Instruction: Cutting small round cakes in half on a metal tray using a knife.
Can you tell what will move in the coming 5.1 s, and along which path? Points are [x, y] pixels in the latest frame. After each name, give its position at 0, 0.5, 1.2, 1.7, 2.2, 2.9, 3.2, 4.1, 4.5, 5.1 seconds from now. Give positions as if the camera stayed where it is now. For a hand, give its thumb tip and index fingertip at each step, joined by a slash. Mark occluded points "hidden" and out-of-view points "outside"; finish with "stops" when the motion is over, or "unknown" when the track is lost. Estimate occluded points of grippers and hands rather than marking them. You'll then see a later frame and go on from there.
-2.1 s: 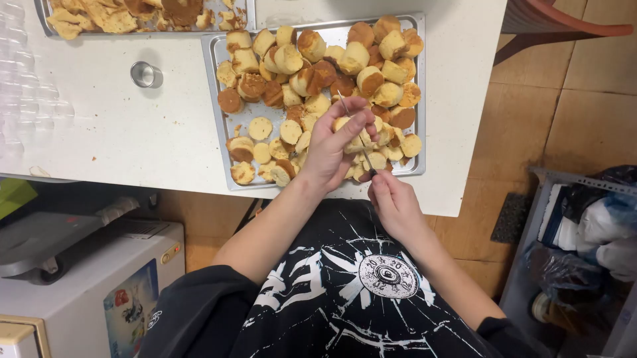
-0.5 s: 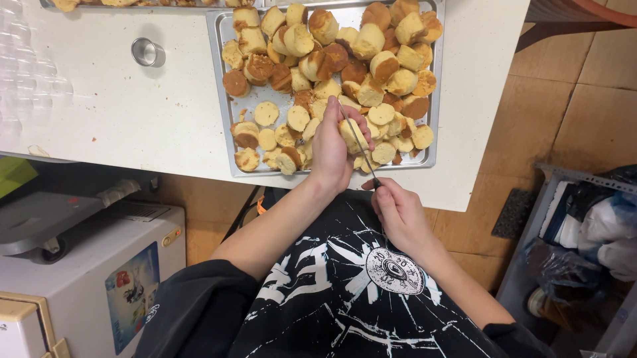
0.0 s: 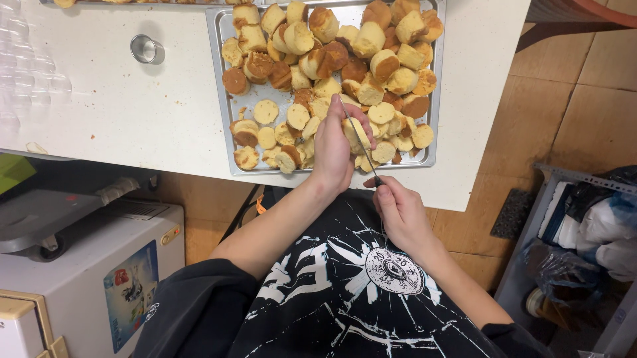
black-handled knife: [373, 171] [373, 163] [366, 163] [362, 158] [398, 163] [409, 157] [410, 157] [396, 153] [370, 154] [352, 160]
small round yellow cake: [354, 135] [361, 136] [353, 133] [355, 132] [291, 123] hidden hidden hidden hidden hidden
tall round yellow cake: hidden hidden hidden hidden hidden hidden [310, 78] [321, 122] stops
left hand: [331, 98]/[360, 120] [329, 103]/[369, 125] [318, 99]/[353, 107] [360, 131]/[354, 102] [300, 129]/[292, 110] [341, 102]/[324, 74] [334, 107]/[338, 62] [316, 108]/[325, 96] [306, 103]/[330, 97] [296, 97]/[333, 105]
right hand: [380, 185]/[367, 187] [380, 177]/[367, 178] [375, 178]/[362, 183] [374, 172]/[357, 180] [410, 175]/[388, 183] [420, 170]/[397, 176] [420, 170]/[397, 178] [407, 166]/[386, 174] [381, 173]/[362, 180] [358, 175]/[343, 181]

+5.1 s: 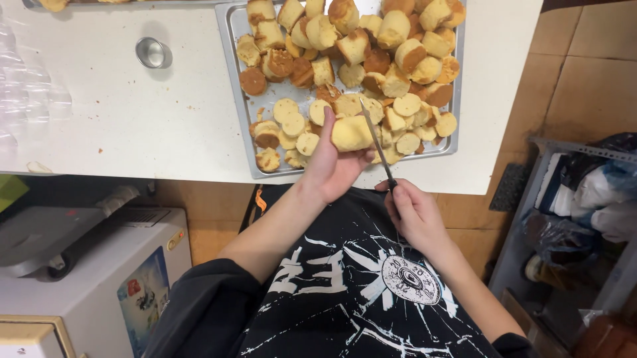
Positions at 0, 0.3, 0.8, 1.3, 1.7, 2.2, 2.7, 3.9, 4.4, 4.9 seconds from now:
black-handled knife: [387, 171] [382, 166] [380, 168] [377, 165] [375, 161] [374, 163] [376, 159] [373, 171] stops
left hand: [325, 110]/[365, 116] [331, 111]/[375, 121] [340, 112]/[371, 115] [341, 112]/[373, 121] [332, 103]/[374, 111] [326, 100]/[367, 107] [323, 106]/[366, 97] [324, 101]/[351, 119] [320, 99]/[345, 115] [327, 96]/[359, 120]
right hand: [397, 187]/[378, 192] [392, 182]/[373, 186] [388, 186]/[372, 187] [385, 181]/[371, 180] [382, 176]/[369, 178] [382, 178]/[370, 182] [383, 171]/[370, 177] [384, 187]/[369, 191] stops

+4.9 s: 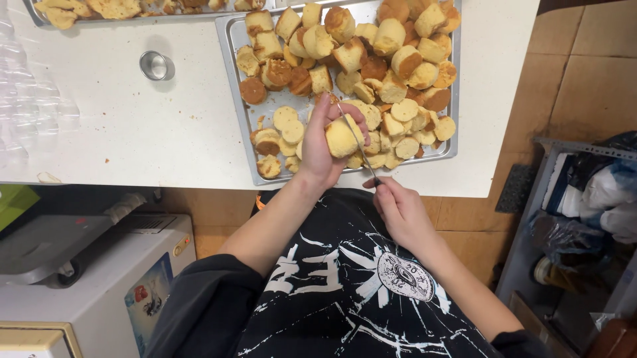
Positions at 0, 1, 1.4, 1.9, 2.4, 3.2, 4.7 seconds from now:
black-handled knife: [371, 171] [374, 150] [388, 158] [363, 174] [363, 171] [361, 164] [396, 153]
tall round yellow cake: [343, 136] [343, 135] [325, 142] [339, 138] [340, 140] [337, 131] [331, 142]
left hand: [322, 96]/[354, 118] [353, 134]/[351, 88] [340, 142]/[337, 108] [321, 104]/[344, 125] [324, 106]/[344, 127] [317, 92]/[343, 117] [344, 145]/[342, 106]
right hand: [380, 186]/[367, 188] [385, 158]/[364, 170] [401, 169]/[379, 179] [373, 189]/[360, 193] [373, 186]/[361, 190] [368, 178]/[356, 182] [406, 162]/[385, 171]

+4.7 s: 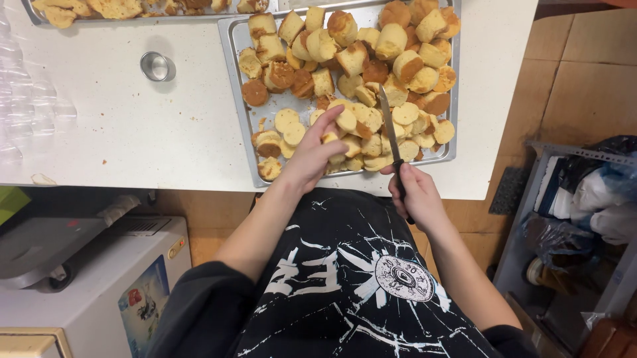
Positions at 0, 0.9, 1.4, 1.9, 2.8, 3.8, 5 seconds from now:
black-handled knife: [396, 156] [362, 176] [359, 174] [355, 164] [366, 168] [417, 176] [413, 183]
tall round yellow cake: [332, 144] [339, 140] [336, 136] [340, 140] [314, 140] hidden hidden
small round sponge cake: [322, 83] [322, 83] [322, 83] [322, 83] [322, 83] [318, 81] [345, 130]
left hand: [345, 147]/[344, 109] [306, 101]/[339, 129] [296, 100]/[333, 128] [296, 106]/[341, 133] [309, 136]/[327, 98] [318, 101]/[330, 82] [340, 135]/[343, 113]
right hand: [406, 165]/[385, 173] [370, 191]/[356, 192] [368, 188]/[357, 186] [363, 177]/[357, 181] [379, 175]/[360, 190] [428, 184]/[406, 193] [427, 196]/[401, 204]

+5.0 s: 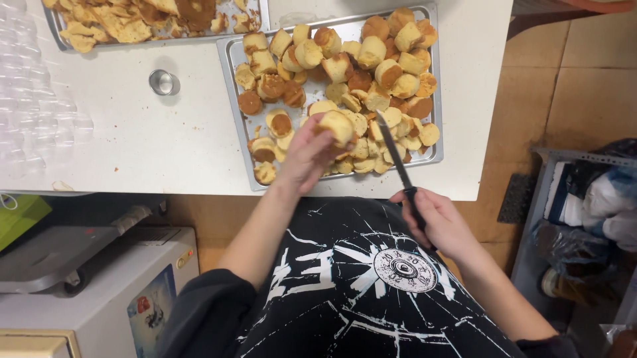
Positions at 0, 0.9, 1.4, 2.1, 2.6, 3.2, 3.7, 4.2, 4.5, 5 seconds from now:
black-handled knife: [405, 180] [394, 177] [397, 176] [393, 174] [377, 168] [385, 182] [385, 178] [389, 179] [382, 171] [393, 165]
small round sponge cake: [335, 128] [368, 149] [378, 149] [376, 150] [368, 150] [358, 155] [365, 154] [369, 152] [377, 153] [351, 145]
left hand: [331, 133]/[335, 115] [345, 117]/[372, 129] [351, 115]/[383, 132] [342, 116]/[382, 133] [371, 146]/[366, 124] [337, 125]/[354, 136] [342, 120]/[360, 139] [333, 112]/[370, 137] [341, 118]/[377, 127] [358, 147]/[349, 120]
right hand: [420, 193]/[395, 201] [404, 192]/[387, 194] [406, 188]/[389, 190] [401, 186]/[390, 192] [387, 176]/[374, 188] [398, 195]/[383, 200] [398, 193]/[382, 198] [400, 193]/[385, 194] [391, 181]/[380, 191] [403, 169]/[385, 182]

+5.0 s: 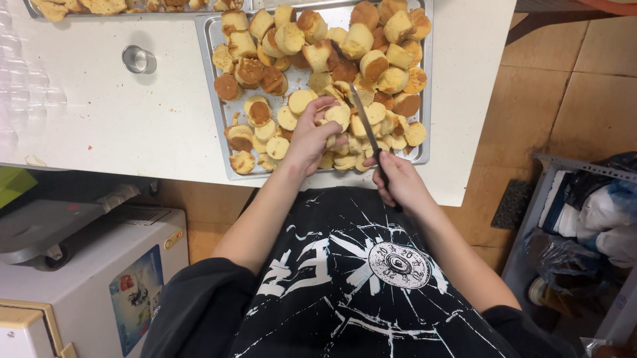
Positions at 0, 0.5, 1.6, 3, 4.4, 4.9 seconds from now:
black-handled knife: [375, 149] [363, 162] [358, 166] [358, 160] [405, 151] [400, 163]
small round sponge cake: [331, 124] [317, 134] [333, 131] [314, 136] hidden hidden
round cake with browned edge: [318, 56] [318, 56] [318, 56] [318, 56] [315, 59] [349, 113]
left hand: [340, 128]/[333, 100] [297, 100]/[319, 118] [295, 90]/[330, 119] [312, 137]/[319, 95] [320, 85]/[309, 36] [359, 125]/[360, 103]
right hand: [385, 153]/[367, 166] [377, 171]/[356, 181] [367, 179]/[355, 182] [368, 162]/[352, 179] [415, 158]/[392, 170] [415, 175]/[389, 184]

